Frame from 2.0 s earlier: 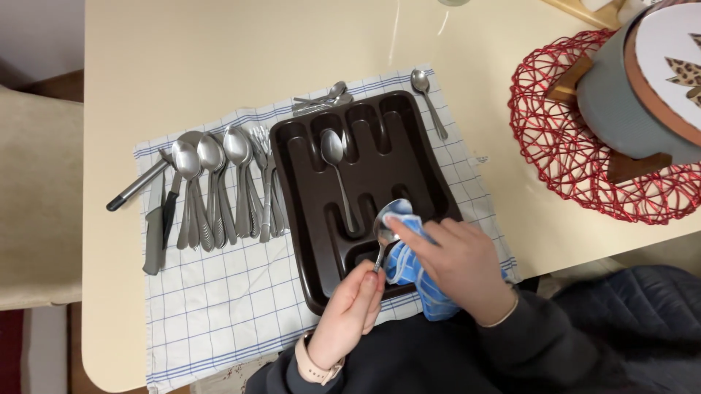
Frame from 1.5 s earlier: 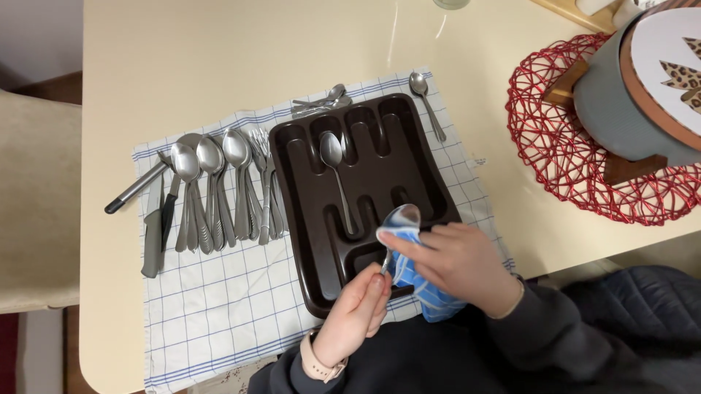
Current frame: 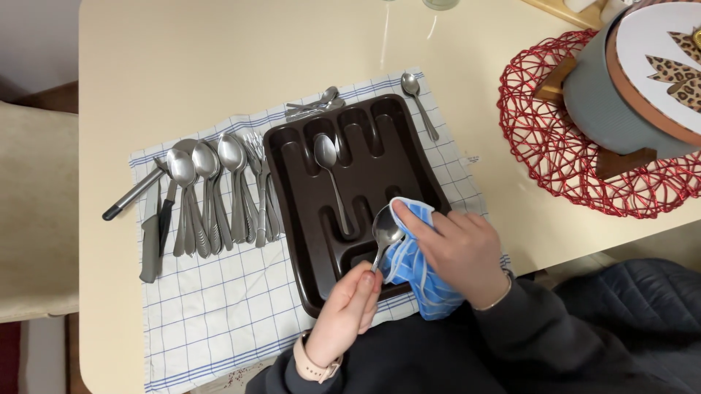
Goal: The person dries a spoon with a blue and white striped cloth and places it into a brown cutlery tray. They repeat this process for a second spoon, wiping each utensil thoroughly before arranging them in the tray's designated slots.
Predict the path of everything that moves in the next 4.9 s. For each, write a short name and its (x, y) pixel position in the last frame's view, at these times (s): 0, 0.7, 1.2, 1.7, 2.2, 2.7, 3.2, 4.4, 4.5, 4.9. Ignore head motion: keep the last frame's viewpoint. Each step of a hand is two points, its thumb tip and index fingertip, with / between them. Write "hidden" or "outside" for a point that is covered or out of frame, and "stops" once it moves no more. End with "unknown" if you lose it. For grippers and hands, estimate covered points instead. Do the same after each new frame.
blue and white striped cloth: (422, 274) (416, 270) (416, 272) (413, 269) (408, 269) (407, 272) (408, 264) (429, 243) (431, 245) (412, 270)
left hand: (374, 274)/(377, 295) (375, 275)/(380, 296) (377, 272)/(377, 294) (376, 272)/(374, 295) (363, 275)/(362, 296) (371, 273)/(372, 296) (372, 271)/(365, 293) (363, 269)/(358, 262) (360, 271)/(356, 265) (359, 273)/(353, 270)
right hand: (424, 220)/(395, 204) (415, 241)/(395, 207) (412, 251)/(392, 233) (408, 245)/(385, 220) (409, 238)/(385, 213) (411, 250)/(380, 236) (407, 240)/(379, 210) (392, 263)/(370, 240) (388, 256)/(369, 239) (399, 239)/(388, 229)

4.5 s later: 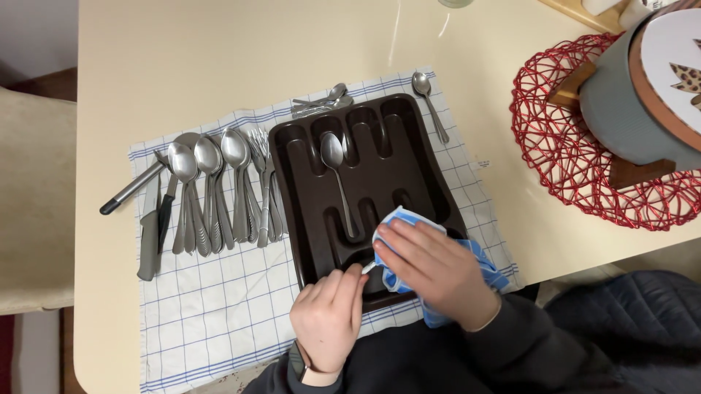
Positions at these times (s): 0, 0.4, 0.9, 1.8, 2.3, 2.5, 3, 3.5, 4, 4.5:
large metal spoon: (370, 266) (373, 265) (376, 279) (406, 263) (390, 249) (387, 244) (417, 235) (423, 233) (419, 239) (417, 229)
blue and white striped cloth: (438, 252) (419, 278) (433, 296) (438, 269) (453, 255) (436, 258) (425, 271) (425, 260) (422, 266) (431, 280)
left hand: (363, 275)/(359, 269) (362, 277)/(355, 274) (370, 285)/(367, 288) (402, 277)/(410, 298) (378, 276)/(389, 293) (379, 268)/(381, 292) (394, 276)/(405, 297) (398, 283)/(405, 302) (392, 285)/(401, 308) (384, 279)/(389, 305)
right hand: (393, 261)/(375, 244) (406, 245)/(395, 235) (404, 264)/(389, 257) (438, 217)/(410, 239) (477, 186)/(465, 204) (438, 199)/(453, 189) (429, 219)/(401, 235) (428, 212)/(409, 220) (418, 241)/(396, 243) (400, 264)/(381, 264)

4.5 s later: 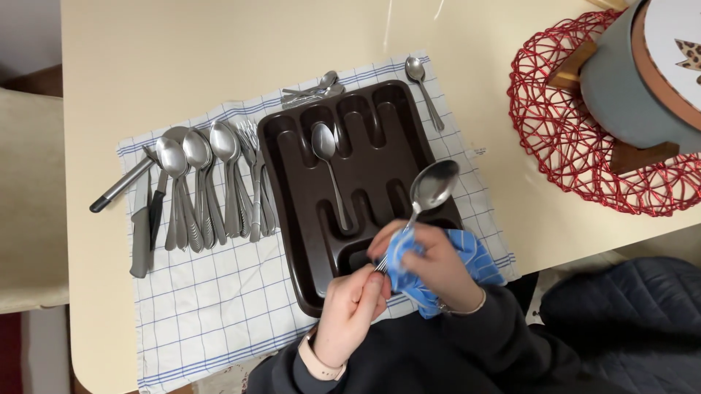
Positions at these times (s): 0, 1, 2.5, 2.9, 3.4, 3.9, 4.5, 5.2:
large metal spoon: (411, 222) (417, 229) (410, 230) (410, 228) (412, 226) (397, 217) (346, 254) (350, 261)
blue and white striped cloth: (425, 274) (418, 253) (414, 261) (413, 261) (416, 260) (414, 266) (435, 268) (435, 270)
left hand: (378, 273)/(383, 299) (391, 284)/(380, 300) (383, 283)/(388, 300) (381, 278)/(386, 299) (388, 282)/(392, 299) (382, 276)/(386, 293) (336, 241)/(355, 251) (282, 249)/(290, 198)
right hand: (394, 258)/(375, 258) (422, 198)/(412, 201) (417, 214)/(403, 217) (414, 218)/(397, 225) (414, 208)/(403, 213) (388, 220)/(375, 236) (379, 299)/(385, 331) (396, 295)/(412, 329)

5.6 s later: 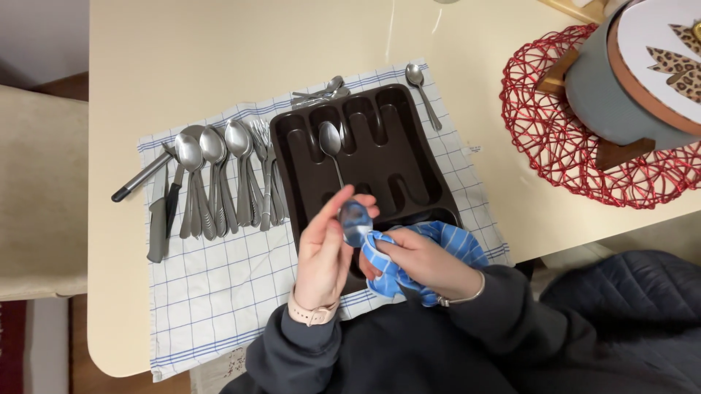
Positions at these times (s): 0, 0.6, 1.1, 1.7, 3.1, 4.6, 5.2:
large metal spoon: (364, 236) (359, 249) (356, 253) (361, 238) (350, 232) (374, 234) (380, 238)
blue and white striped cloth: (425, 254) (428, 249) (429, 251) (425, 249) (431, 249) (418, 241) (413, 245)
left hand: (332, 220)/(347, 187) (331, 250)/(358, 222) (331, 246)/(358, 236) (331, 225)/(379, 236) (329, 220)/(376, 214) (375, 245)/(388, 263) (381, 251)/(388, 275)
right hand: (361, 241)/(370, 266) (368, 273)/(381, 300) (360, 276)/(374, 306) (369, 252)/(378, 274) (379, 259)/(381, 290) (383, 226)/(375, 212) (401, 216)/(392, 202)

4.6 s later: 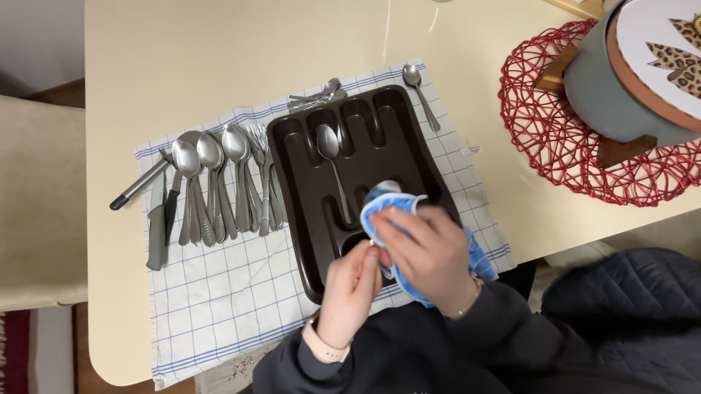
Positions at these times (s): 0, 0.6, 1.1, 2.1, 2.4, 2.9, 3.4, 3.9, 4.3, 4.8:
large metal spoon: (372, 239) (379, 243) (362, 243) (377, 244) (383, 237) (389, 240) (385, 227) (391, 231) (401, 229) (403, 229)
blue and white striped cloth: (416, 246) (412, 250) (406, 252) (429, 237) (404, 249) (406, 246) (412, 244) (409, 255) (408, 246) (410, 248)
left hand: (374, 250)/(387, 268) (380, 256)/(388, 280) (366, 248)/(359, 245) (372, 259)/(380, 289) (379, 248)/(390, 275) (387, 254)/(397, 280) (373, 252)/(381, 276) (379, 250)/(387, 274) (386, 253)/(392, 278) (387, 255)/(391, 279)
right hand: (381, 232)/(373, 218) (400, 220)/(390, 207) (382, 229)/(370, 218) (444, 173)/(417, 178) (391, 236)/(376, 232) (388, 233)/(373, 223) (398, 200)/(384, 212) (385, 225)/(376, 241) (414, 200)/(396, 203) (408, 206)/(401, 204)

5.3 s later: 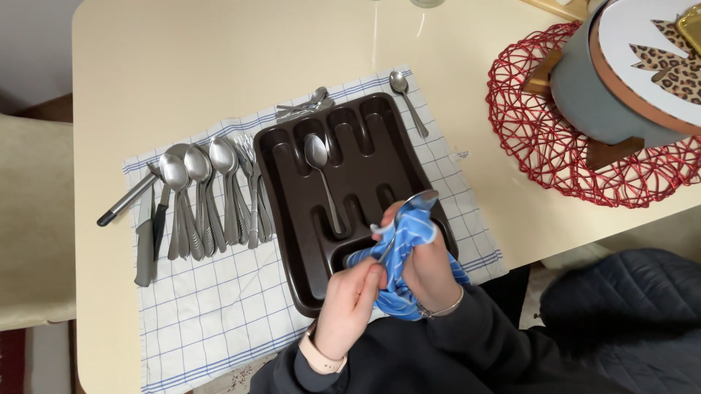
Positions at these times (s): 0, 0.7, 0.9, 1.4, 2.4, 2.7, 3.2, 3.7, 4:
large metal spoon: (391, 241) (385, 240) (376, 236) (388, 236) (395, 224) (397, 231) stops
blue and white striped cloth: (402, 263) (400, 265) (395, 276) (399, 275) (398, 279) (391, 264) (392, 263) (393, 264) (397, 257)
left hand: (378, 267)/(382, 290) (372, 266)/(378, 290) (365, 263)/(372, 286) (371, 272)/(381, 291) (371, 277)/(376, 301) (377, 280)/(376, 309) (373, 280)/(378, 306) (369, 274)/(379, 298) (375, 278)/(382, 300)
right hand: (397, 217)/(389, 222) (389, 231)/(385, 235) (365, 257)/(364, 252) (360, 274)/(357, 267) (362, 250)/(350, 261) (380, 220)/(359, 238) (385, 225)/(364, 241) (391, 221)/(369, 236) (401, 206)/(378, 219)

